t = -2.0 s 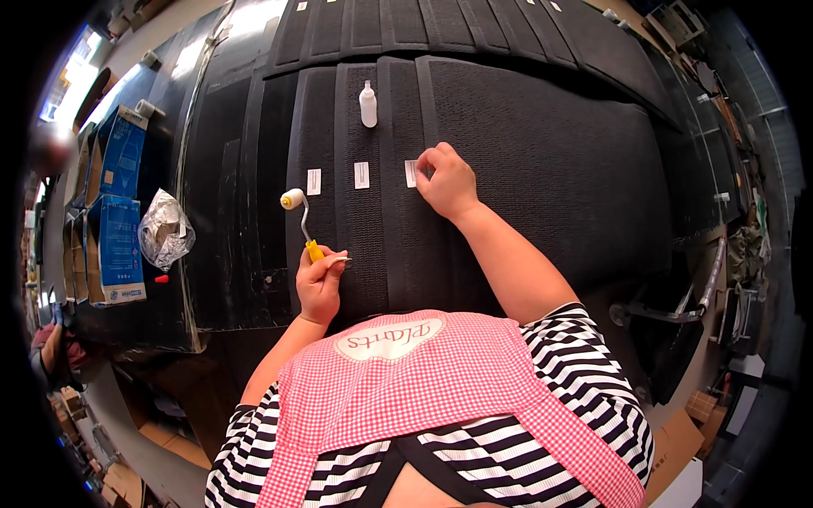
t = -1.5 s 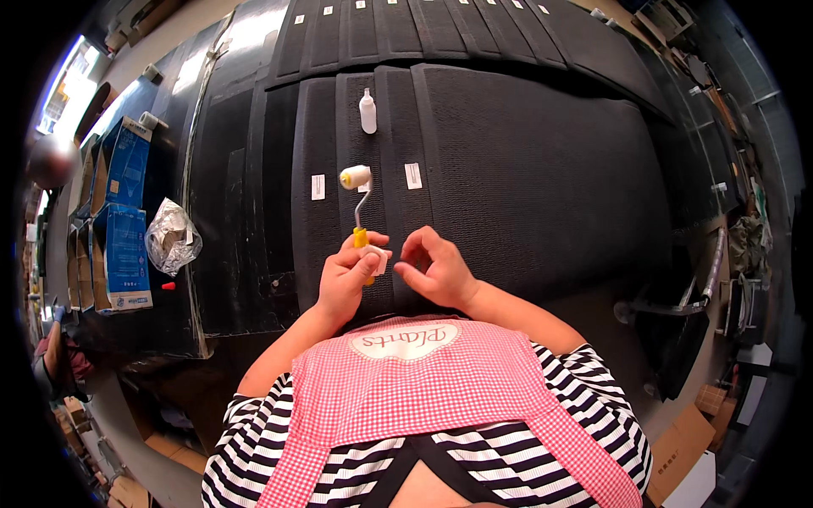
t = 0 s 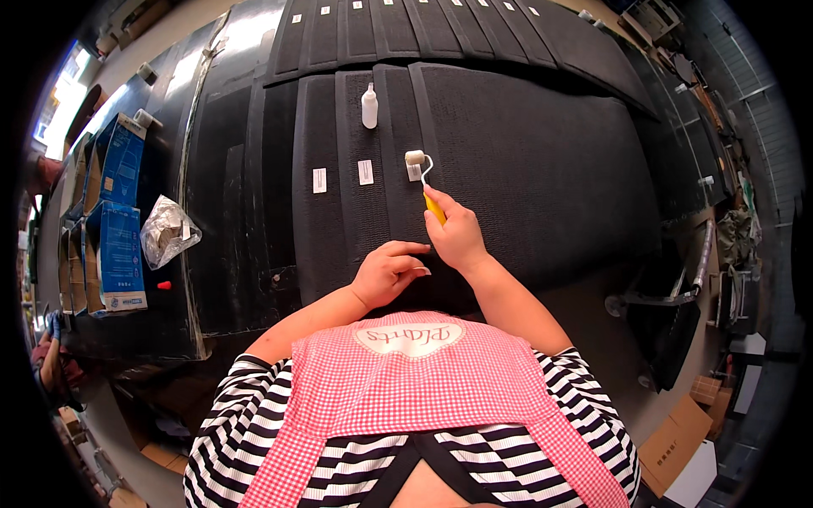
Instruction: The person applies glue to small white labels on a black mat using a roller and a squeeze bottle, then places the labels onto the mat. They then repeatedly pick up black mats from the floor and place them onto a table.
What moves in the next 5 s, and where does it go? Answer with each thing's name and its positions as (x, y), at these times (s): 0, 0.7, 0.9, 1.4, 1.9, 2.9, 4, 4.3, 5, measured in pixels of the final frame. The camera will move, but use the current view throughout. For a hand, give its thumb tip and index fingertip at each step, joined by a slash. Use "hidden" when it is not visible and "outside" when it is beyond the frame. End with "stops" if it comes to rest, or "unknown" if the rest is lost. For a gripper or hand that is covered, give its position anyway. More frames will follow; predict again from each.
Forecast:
small roller with yellow handle: (426, 188) (429, 184) (426, 202) (425, 208) (434, 198) (423, 187) (402, 235) (340, 236) (336, 249)
white glue squeeze bottle: (370, 108) (370, 108) (370, 108) (370, 108) (370, 108) (370, 108) (370, 108) (370, 108) (449, 109)
stack of white labels: hidden (421, 269) (421, 270) (420, 270) (420, 269) (420, 269) (418, 266) (375, 251) (364, 265)
right hand: (429, 212)/(429, 188) (435, 209)/(433, 186) (433, 223)/(431, 200) (427, 236)/(428, 209) (439, 229)/(441, 201) (426, 211)/(426, 188) (415, 270)/(428, 256) (419, 202)/(416, 198) (448, 111)/(445, 103)

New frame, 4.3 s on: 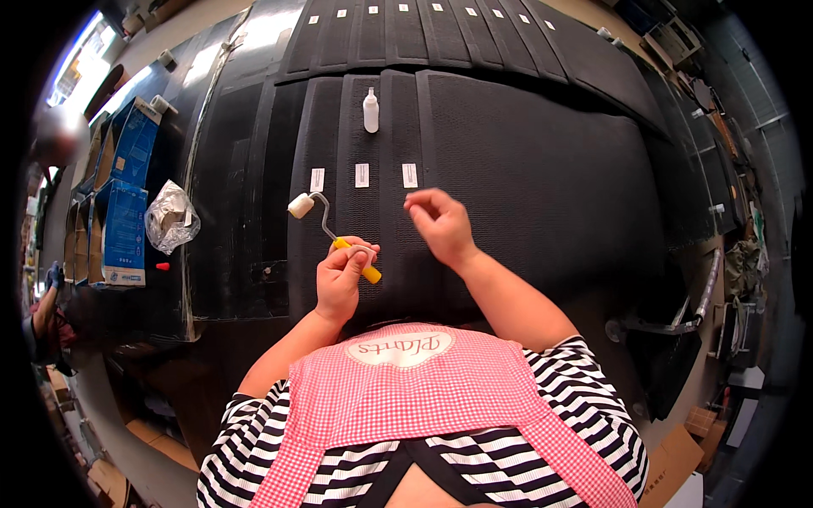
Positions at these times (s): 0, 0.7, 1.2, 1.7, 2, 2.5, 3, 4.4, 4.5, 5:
white glue squeeze bottle: (371, 112) (451, 117) (482, 149) (482, 148) (480, 146) (482, 153) (484, 163) (492, 164) (486, 166) (496, 159)
stack of white labels: (363, 253) (353, 266) stops
right hand: (413, 209)/(410, 204) (450, 119)/(449, 111) (472, 155)/(476, 152) (470, 145)/(467, 152) (469, 144)/(465, 148) (469, 153)/(467, 157) (470, 162)/(468, 167) (478, 163)/(475, 166) (472, 166)/(471, 168) (482, 156)/(479, 162)

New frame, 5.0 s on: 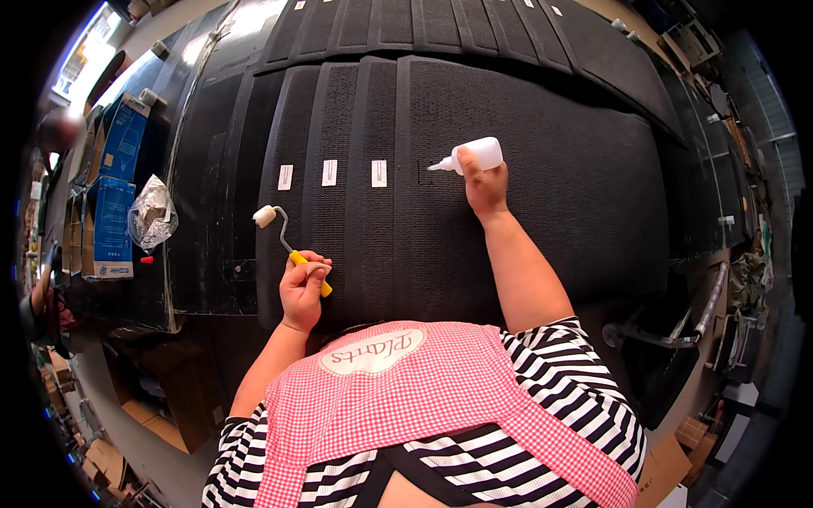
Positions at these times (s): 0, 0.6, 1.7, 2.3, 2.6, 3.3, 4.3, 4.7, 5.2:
small roller with yellow handle: (290, 249) (289, 249) (289, 249) (290, 248) (290, 246) (304, 235) (331, 232) (321, 233) (317, 237)
white glue squeeze bottle: (474, 156) (468, 147) (467, 161) (379, 96) stops
small white label: hidden hidden hidden hidden hidden (332, 246) (403, 237) (431, 213) (424, 178)
stack of white labels: (319, 268) (318, 268) (317, 268) (318, 269) (320, 267) (325, 247) (357, 250) (349, 252) (343, 259)
left hand: (324, 271)/(327, 270) (325, 270)/(328, 270) (324, 270)/(328, 270) (325, 270)/(328, 271) (327, 271)/(330, 271) (322, 244)/(337, 246) (357, 252)/(367, 247) (355, 259)/(357, 251) (350, 262)/(351, 256)
right hand: (460, 152)/(458, 157) (456, 141)/(458, 147) (454, 157)/(454, 161) (391, 83)/(377, 111) (405, 95)/(377, 111) (339, 255)/(345, 243) (410, 236)/(405, 226) (438, 206)/(434, 203) (430, 172)/(433, 173)

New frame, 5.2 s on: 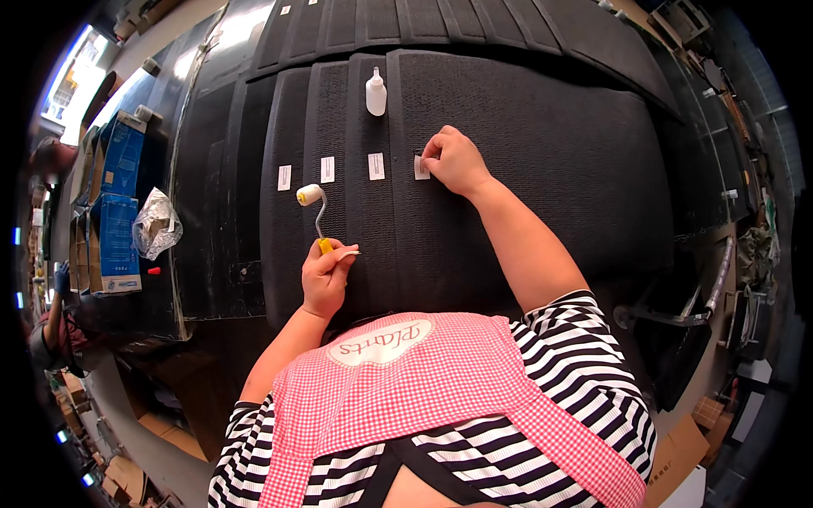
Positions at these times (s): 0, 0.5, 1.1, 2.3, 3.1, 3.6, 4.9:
small roller with yellow handle: (320, 232) (320, 234) (321, 234) (432, 183) (432, 195) (435, 205) (448, 205)
stack of white labels: (347, 253) (347, 252) (347, 253) (417, 286) stops
left hand: (354, 256)/(355, 250) (354, 257)/(356, 250) (355, 257)/(356, 249) (416, 289)/(422, 283) stops
right hand: (427, 161)/(430, 162) (426, 155)/(430, 157) (428, 159)/(430, 154) (434, 210)/(438, 186) (434, 226)/(438, 200) (438, 237)/(442, 209) (445, 246)/(457, 216)

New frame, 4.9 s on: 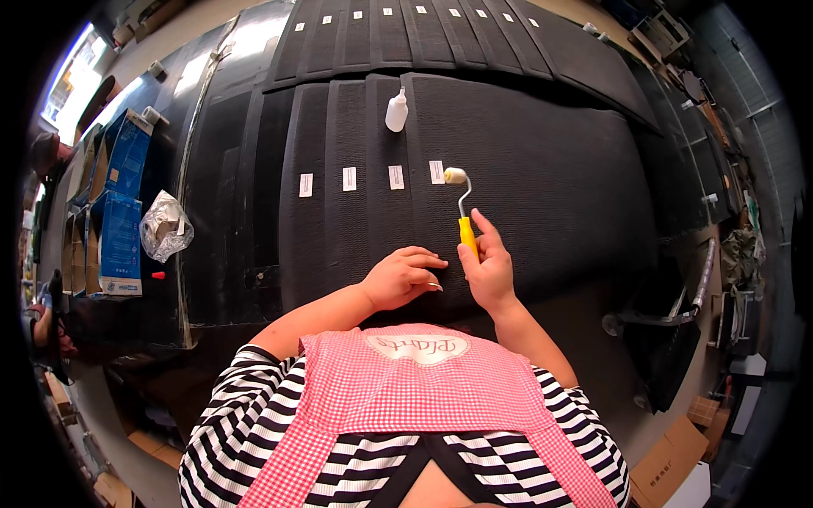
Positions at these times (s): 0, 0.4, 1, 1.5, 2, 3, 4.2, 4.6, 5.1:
small roller with yellow handle: (462, 212) (387, 240) (255, 285) (192, 274) (199, 253) (198, 260) stops
white glue squeeze bottle: (396, 112) (396, 112) (396, 109) (215, 212) (219, 200) (212, 200) stops
small white label: (395, 178) (395, 178) (395, 178) (395, 178) (395, 178) (395, 178) (395, 178) (415, 179) (413, 175)
stack of white labels: (433, 286) (412, 264) (280, 289) (210, 277) (212, 256) (164, 230) hidden hidden hidden
stack of four black mats: (469, 194) (469, 194) (469, 194) (469, 194) (469, 194) (469, 194) (469, 194) (513, 198) (519, 194)
left hand: (432, 287)/(435, 283) (405, 262)/(415, 271) (281, 287)/(290, 286) (213, 274)/(218, 273) (214, 255)/(217, 257) (179, 234)/(169, 225) (270, 342)/(300, 306) (389, 315)/(386, 292) (392, 288)/(390, 283)
right hand: (461, 248)/(471, 222) (401, 281)/(410, 263) (391, 116)/(402, 107) (224, 218)/(224, 201) (231, 207)/(231, 192) (312, 260)/(309, 243) (580, 291)/(557, 277) (591, 280)/(575, 279) (596, 264)/(583, 261)

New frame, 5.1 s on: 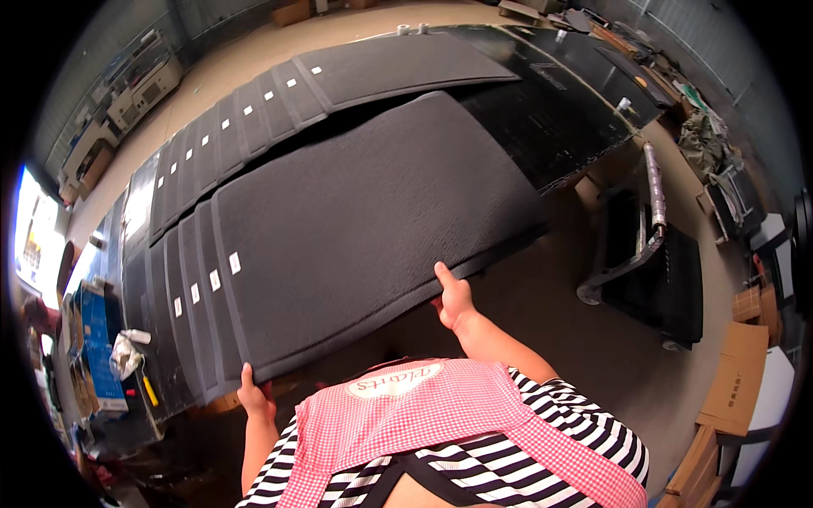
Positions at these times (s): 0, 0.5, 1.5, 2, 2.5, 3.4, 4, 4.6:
small white label: (215, 281) (264, 245) hidden hidden hidden (417, 43) (521, 22) hidden
small white label: (235, 263) (295, 231) hidden hidden hidden (426, 42) (524, 22) hidden
stack of four black mats: (337, 241) (388, 223) (506, 119) (483, 25) outside (458, 56) (478, 58) (478, 58)
left hand: (245, 367)/(251, 364) (299, 345)/(274, 330) (412, 89)/(389, 89) outside outside (416, 89)/(412, 100) (569, 92)/(565, 94) (698, 114)/(694, 123)
right hand: (437, 266)/(428, 269) (535, 214)/(526, 212) (616, 128)/(607, 126) outside outside (519, 64)/(517, 70) (545, 116)/(542, 115) (625, 181)/(622, 179)

